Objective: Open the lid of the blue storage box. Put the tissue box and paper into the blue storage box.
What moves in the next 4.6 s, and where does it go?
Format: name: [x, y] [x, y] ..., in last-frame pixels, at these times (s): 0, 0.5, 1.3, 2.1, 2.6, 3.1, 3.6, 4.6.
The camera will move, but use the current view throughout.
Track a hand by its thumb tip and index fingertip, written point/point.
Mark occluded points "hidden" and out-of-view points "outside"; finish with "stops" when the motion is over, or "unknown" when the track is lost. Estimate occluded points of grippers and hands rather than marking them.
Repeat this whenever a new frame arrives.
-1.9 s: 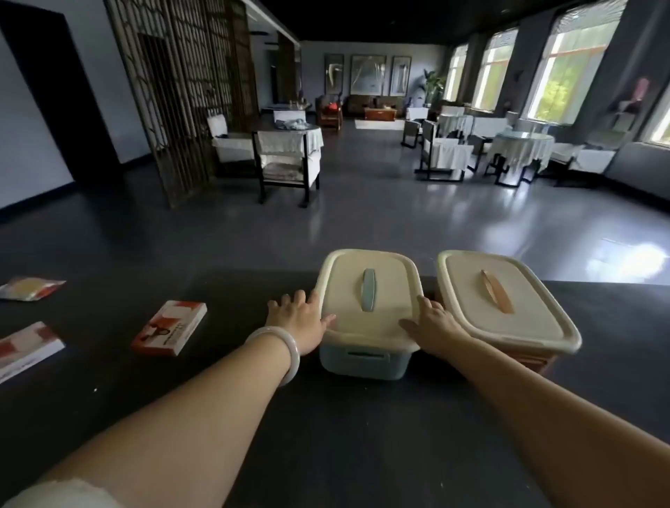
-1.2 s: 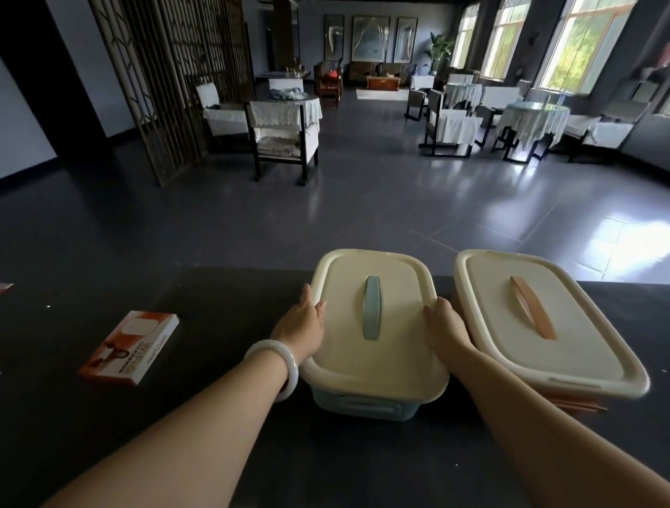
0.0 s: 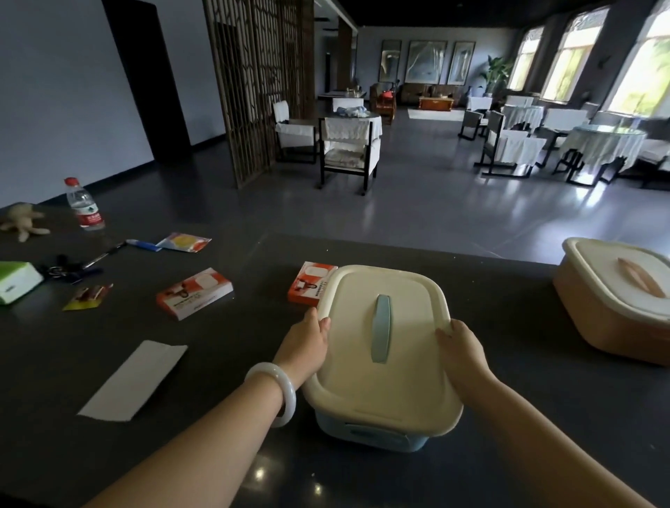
blue storage box: [372, 427] outside [412, 461] stops
cream lid with blue handle: [382, 339] [383, 395] [410, 425] [519, 384] outside [666, 506] outside outside
left hand: [328, 313]/[326, 321] [315, 367]/[314, 375] [342, 401]/[322, 376] [449, 358]/[416, 320] [630, 445]/[560, 385] [608, 493]/[551, 439] [627, 501]/[580, 444] [195, 447]/[182, 398]
right hand: [442, 329]/[439, 337] [452, 377]/[446, 379] [470, 419]/[486, 398] [586, 388]/[599, 364] outside outside outside [273, 418]/[284, 364]

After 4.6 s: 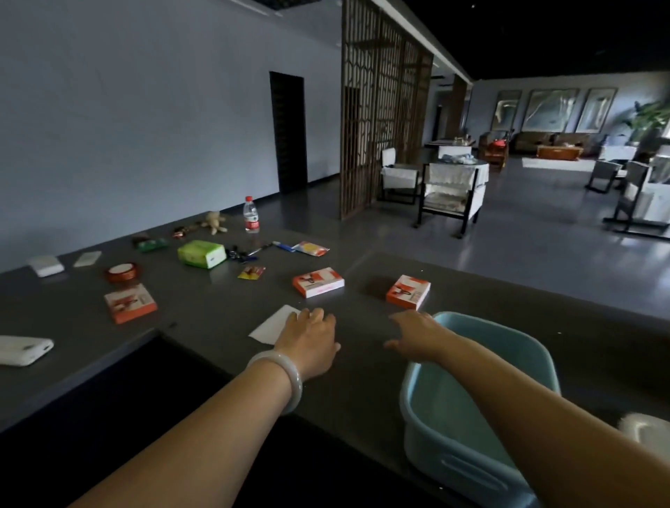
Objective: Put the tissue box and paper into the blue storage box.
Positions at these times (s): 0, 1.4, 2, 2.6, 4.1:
orange and white carton: [318, 282] [318, 282] [334, 277] [346, 268] [498, 366]
orange and white carton: [408, 291] [408, 291] [404, 288] [401, 271] [535, 315]
left hand: [339, 342]/[332, 317] [324, 291]/[322, 268] [336, 290]/[330, 269] [347, 281]/[343, 258] [483, 394]/[492, 341]
right hand: [383, 344]/[391, 319] [371, 282]/[404, 277] [387, 288]/[421, 282] [387, 277]/[422, 261] [523, 327]/[559, 294]

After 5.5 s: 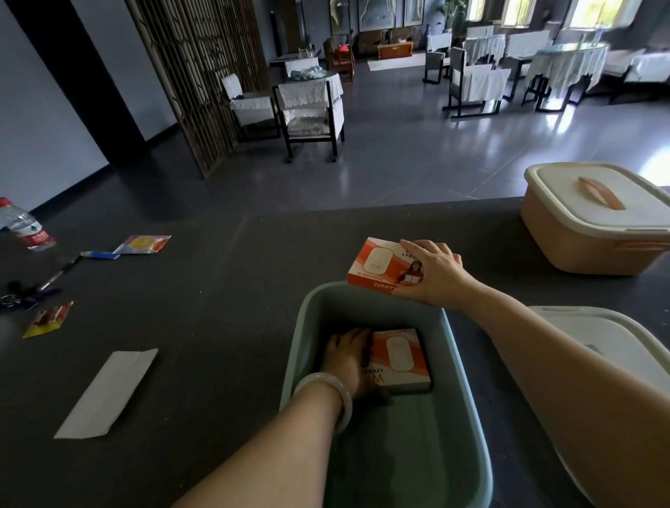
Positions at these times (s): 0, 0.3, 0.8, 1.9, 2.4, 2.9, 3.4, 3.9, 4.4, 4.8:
orange and white carton: [394, 361] [393, 361] [381, 380] [381, 380] [381, 380] hidden hidden hidden hidden hidden
orange and white carton: [387, 267] [387, 268] [389, 267] [362, 339] [372, 351] [364, 348] [367, 350] [367, 352] [362, 348] [362, 348]
left hand: [392, 392]/[369, 323] [391, 393]/[370, 320] [371, 365]/[373, 302] [310, 309]/[303, 292] stops
right hand: [389, 286]/[401, 235] [388, 286]/[401, 237] [390, 284]/[402, 237] [373, 371]/[365, 303] [393, 390]/[376, 314] [376, 386]/[373, 315] [384, 394]/[375, 314] [381, 394]/[374, 306] [374, 385]/[372, 302] [357, 344]/[362, 292]

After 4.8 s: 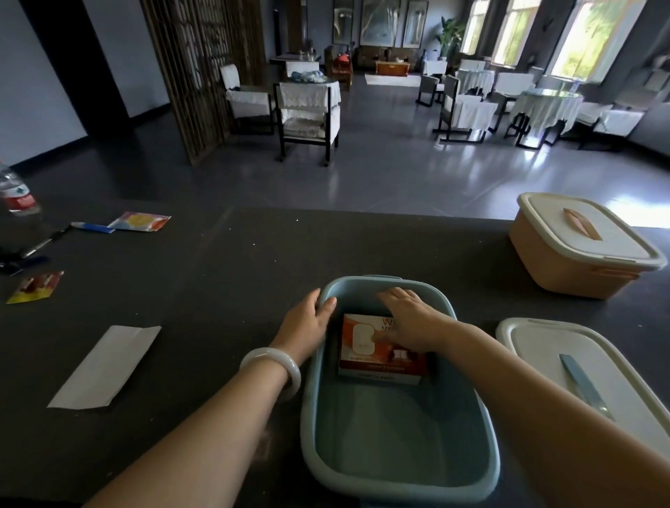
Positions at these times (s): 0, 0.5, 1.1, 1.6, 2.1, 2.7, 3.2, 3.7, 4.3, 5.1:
orange and white carton: hidden outside outside outside outside outside outside outside outside [70, 292]
white folded paper: [106, 366] [106, 366] [106, 366] [106, 366] [83, 364] [46, 370] outside outside outside [188, 267]
left hand: [333, 295]/[318, 284] [234, 307]/[211, 282] [28, 383]/outside [27, 405]/[1, 381] [38, 395]/[1, 376] outside outside outside outside [101, 323]/[78, 263]
right hand: [371, 335]/[376, 289] [269, 310]/[267, 271] [95, 371]/[102, 328] [112, 373]/[163, 317] [90, 363]/[120, 315] [52, 358]/[60, 344] outside outside outside [231, 266]/[236, 264]

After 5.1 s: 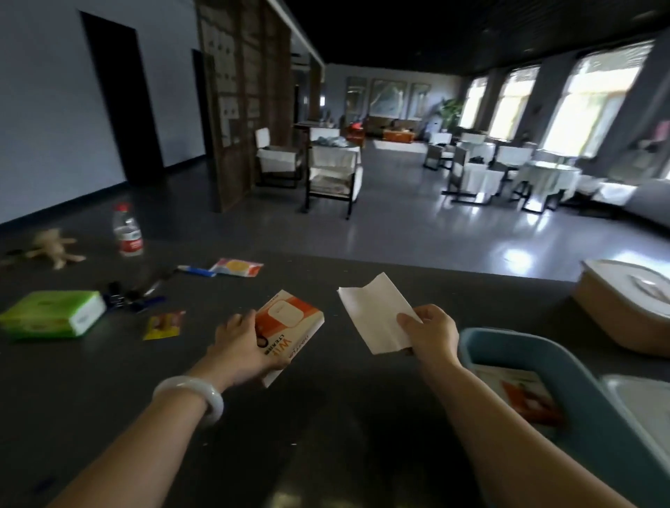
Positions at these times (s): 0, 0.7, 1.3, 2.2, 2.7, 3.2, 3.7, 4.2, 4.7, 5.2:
orange and white carton: [284, 331] [558, 361] [606, 375] [612, 373] [625, 366] [658, 377] stops
white folded paper: [378, 313] [610, 345] [601, 342] [595, 341] [594, 341] [592, 340] [546, 358] [538, 376] [539, 373] [531, 374]
left hand: [289, 362]/[255, 305] [510, 388]/[478, 322] [543, 405]/[526, 347] [508, 386]/[507, 340] [500, 393]/[490, 346] [503, 388]/[494, 344] [467, 346]/[455, 347] [465, 344]/[440, 344] [465, 344]/[450, 346] [465, 347]/[447, 350]
right hand: [401, 313]/[407, 312] [611, 363]/[622, 363] [606, 357]/[618, 357] [602, 359]/[606, 355] [599, 359]/[606, 354] [597, 359]/[603, 355] [545, 362]/[542, 347] [531, 376]/[520, 359] [528, 360]/[524, 336] [537, 381]/[554, 349]

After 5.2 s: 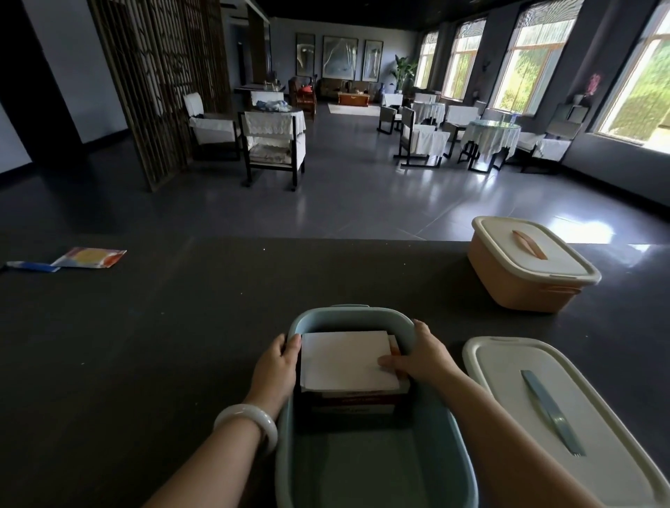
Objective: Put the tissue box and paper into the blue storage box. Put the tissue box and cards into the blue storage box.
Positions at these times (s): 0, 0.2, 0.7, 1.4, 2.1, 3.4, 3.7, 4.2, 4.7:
left hand: [297, 334]/[290, 336] [297, 334]/[285, 333] [295, 333]/[285, 332] [296, 333]/[283, 330] [296, 334]/[285, 331] [166, 374]/[139, 340] outside outside outside
right hand: [378, 361]/[409, 322] [382, 361]/[409, 340] [385, 355]/[411, 342] [355, 372]/[355, 335] [351, 383]/[357, 337] [212, 361]/[220, 331] [84, 420]/[102, 377] outside outside

